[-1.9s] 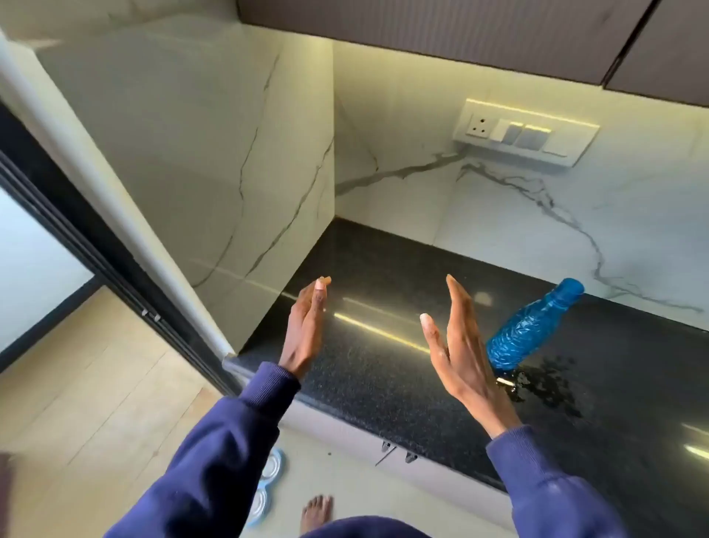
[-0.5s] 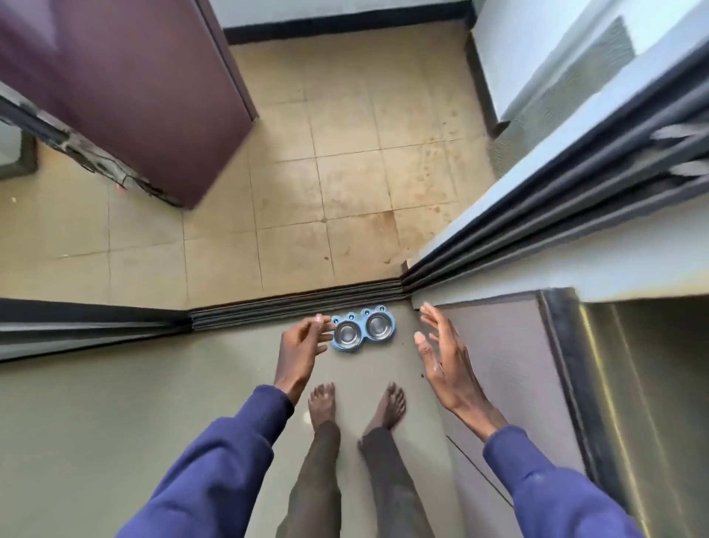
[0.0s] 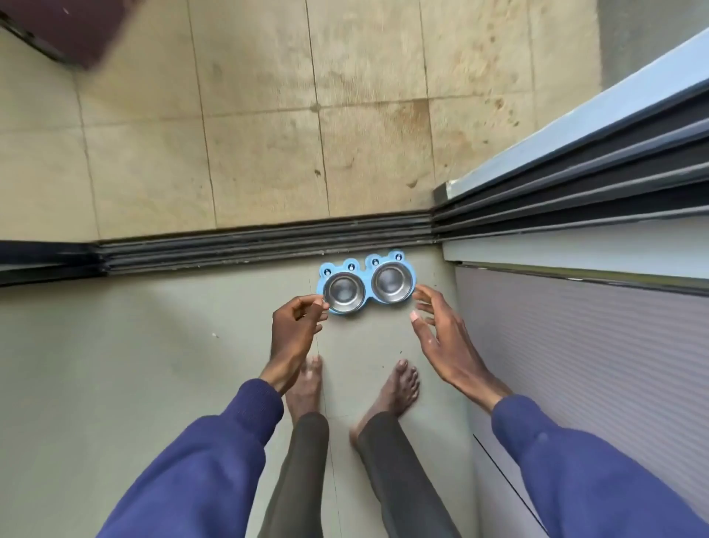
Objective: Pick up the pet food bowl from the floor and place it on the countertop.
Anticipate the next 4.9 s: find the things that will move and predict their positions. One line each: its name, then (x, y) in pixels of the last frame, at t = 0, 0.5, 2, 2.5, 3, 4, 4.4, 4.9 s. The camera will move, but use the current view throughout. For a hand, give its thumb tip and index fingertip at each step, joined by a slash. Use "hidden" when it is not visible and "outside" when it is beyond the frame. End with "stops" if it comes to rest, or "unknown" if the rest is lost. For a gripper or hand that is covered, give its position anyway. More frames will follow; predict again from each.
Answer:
small steel pet bowl: (345, 292) (345, 292) (298, 332) hidden hidden hidden hidden hidden
small steel pet bowl: (392, 282) (392, 282) (424, 299) hidden hidden hidden hidden hidden
left hand: (321, 304)/(325, 302) (336, 301)/(325, 300) (277, 372)/(262, 366) unknown
right hand: (413, 314)/(416, 288) (408, 291)/(412, 286) (461, 333)/(460, 327) unknown

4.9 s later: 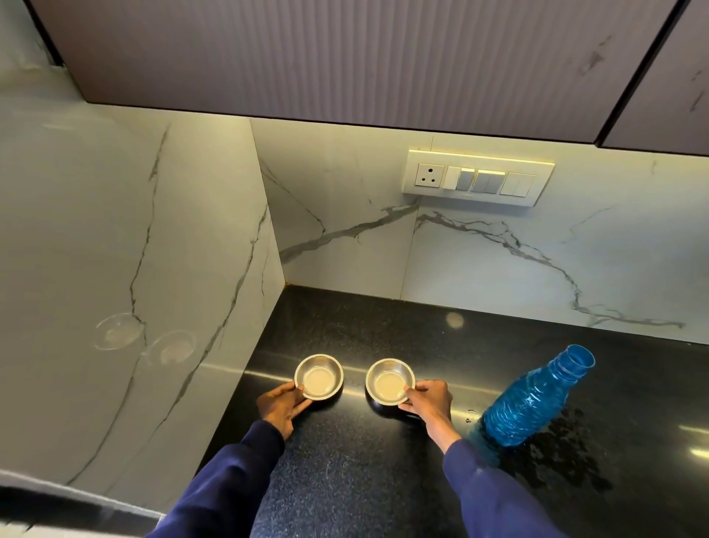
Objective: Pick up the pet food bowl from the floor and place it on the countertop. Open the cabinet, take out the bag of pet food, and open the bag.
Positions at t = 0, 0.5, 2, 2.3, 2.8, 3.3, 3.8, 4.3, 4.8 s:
left hand: (305, 393)/(302, 386) (297, 401)/(293, 393) (524, 132)/(530, 75) (439, 109)/(494, 75) (511, 102)/outside (525, 117)/outside (527, 119)/outside (613, 103)/outside (592, 117)/outside
right hand: (404, 393)/(405, 390) (407, 395)/(411, 393) outside/(667, 73) (692, 225)/(676, 187) unknown

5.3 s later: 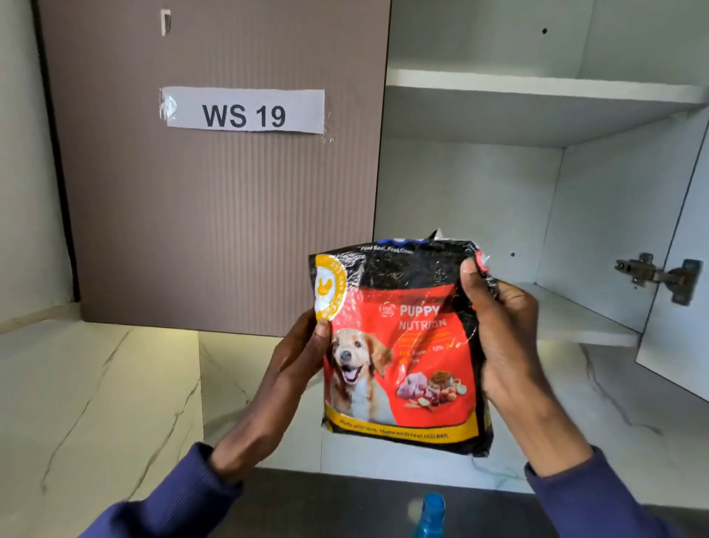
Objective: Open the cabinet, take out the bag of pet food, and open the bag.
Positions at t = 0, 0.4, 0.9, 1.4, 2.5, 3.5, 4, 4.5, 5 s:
red and black pet food bag: (401, 344) (326, 448) outside outside outside outside outside outside outside
left hand: (328, 324)/(345, 308) (254, 406)/(309, 400) (241, 537)/outside outside outside outside outside outside outside
right hand: (464, 265)/(448, 282) (384, 369)/(375, 391) (333, 515)/(327, 534) outside outside outside outside outside outside

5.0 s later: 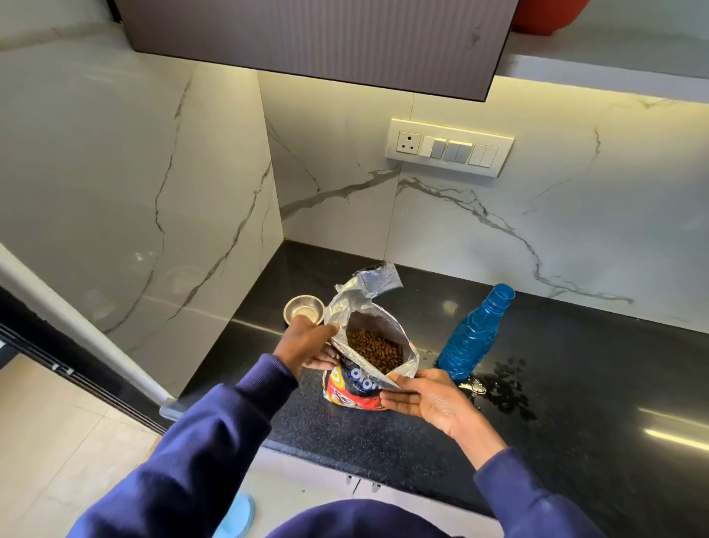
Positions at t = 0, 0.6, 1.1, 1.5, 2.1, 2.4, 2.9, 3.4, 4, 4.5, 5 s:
red and black pet food bag: (368, 361) (366, 362) (368, 364) (363, 365) (367, 361) (366, 366) (365, 380) (366, 377) (367, 376) (371, 377) (366, 380)
left hand: (335, 331)/(333, 344) (322, 357)/(332, 352) (325, 366)/(338, 362) (316, 370)/(319, 339) (337, 329)/(336, 330) (335, 317)/(332, 337) (340, 348)/(351, 355) (322, 373)/(336, 370) (345, 344)/(339, 334) (353, 335)/(351, 336) (352, 344)/(359, 347)
right hand: (388, 383)/(387, 380) (398, 376)/(398, 364) (408, 368)/(405, 357) (406, 368)/(398, 355) (393, 363)/(402, 351) (414, 353)/(412, 367) (403, 371)/(389, 360) (406, 348)/(403, 354) (459, 311)/(411, 324) (393, 369)/(401, 364) (386, 355)/(370, 343)

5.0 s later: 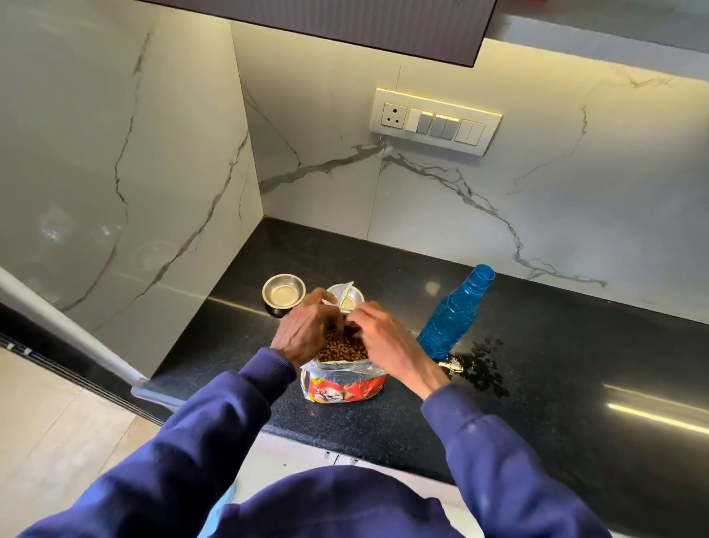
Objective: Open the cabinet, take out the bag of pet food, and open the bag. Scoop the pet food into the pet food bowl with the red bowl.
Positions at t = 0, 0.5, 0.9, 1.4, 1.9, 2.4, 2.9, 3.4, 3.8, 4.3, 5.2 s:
red and black pet food bag: (342, 361) (349, 354) (350, 351) (382, 318) (382, 318) (382, 318) (382, 318) (382, 318) (355, 354) (344, 358) (350, 355)
red plastic bowl: outside outside outside outside outside outside outside (489, 195) (377, 323) (360, 325) (384, 328)
left hand: (330, 324)/(338, 327) (331, 347)/(339, 314) (333, 328)/(340, 310) (319, 282)/(330, 267) (406, 20)/(401, 10) outside (375, 19)/(382, 20) (337, 233)/(339, 223) (331, 333)/(331, 332) (326, 334)/(333, 328) (317, 321)/(322, 330)
right hand: (365, 335)/(349, 322) (392, 364)/(367, 312) (387, 351)/(358, 310) (393, 319)/(374, 272) outside outside outside (528, 178)/(524, 180) (385, 315)/(389, 296) (352, 342)/(356, 310) (400, 317)/(399, 305)

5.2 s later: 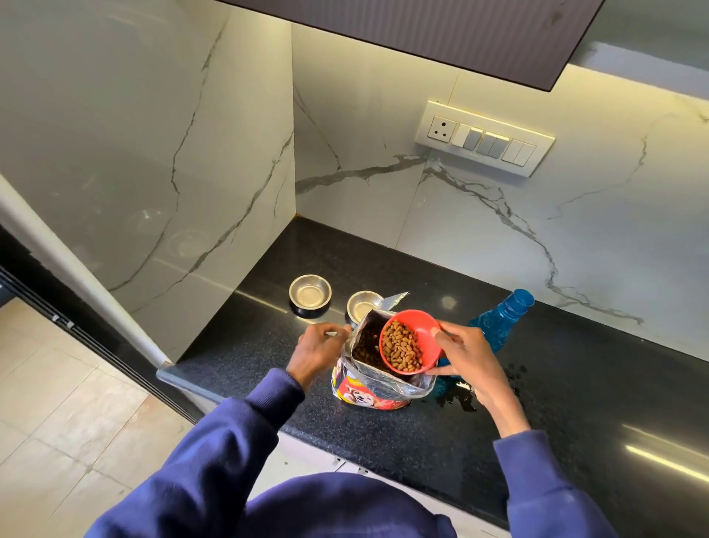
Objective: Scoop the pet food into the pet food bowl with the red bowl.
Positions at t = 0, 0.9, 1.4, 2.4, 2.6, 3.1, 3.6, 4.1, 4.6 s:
small steel pet bowl: (310, 293) (310, 293) (305, 289) (325, 302) (332, 308) (331, 312) (331, 308) (328, 304) (328, 302)
red plastic bowl: (411, 342) (373, 285) (371, 283) (361, 281) (367, 284) (367, 281) (366, 281) (358, 280) (359, 276)
left hand: (347, 327)/(351, 336) (295, 299)/(294, 297) (294, 298)/(289, 294) (305, 302)/(314, 297) (314, 308)/(321, 303) (313, 313)/(321, 308) (313, 309)/(321, 303) stops
right hand: (432, 334)/(431, 321) (394, 281)/(388, 281) (389, 279)/(387, 280) (379, 274)/(382, 270) (382, 277)/(390, 264) (379, 273)/(388, 258) (375, 271)/(386, 253) (367, 269)/(378, 249) (368, 265)/(378, 245)

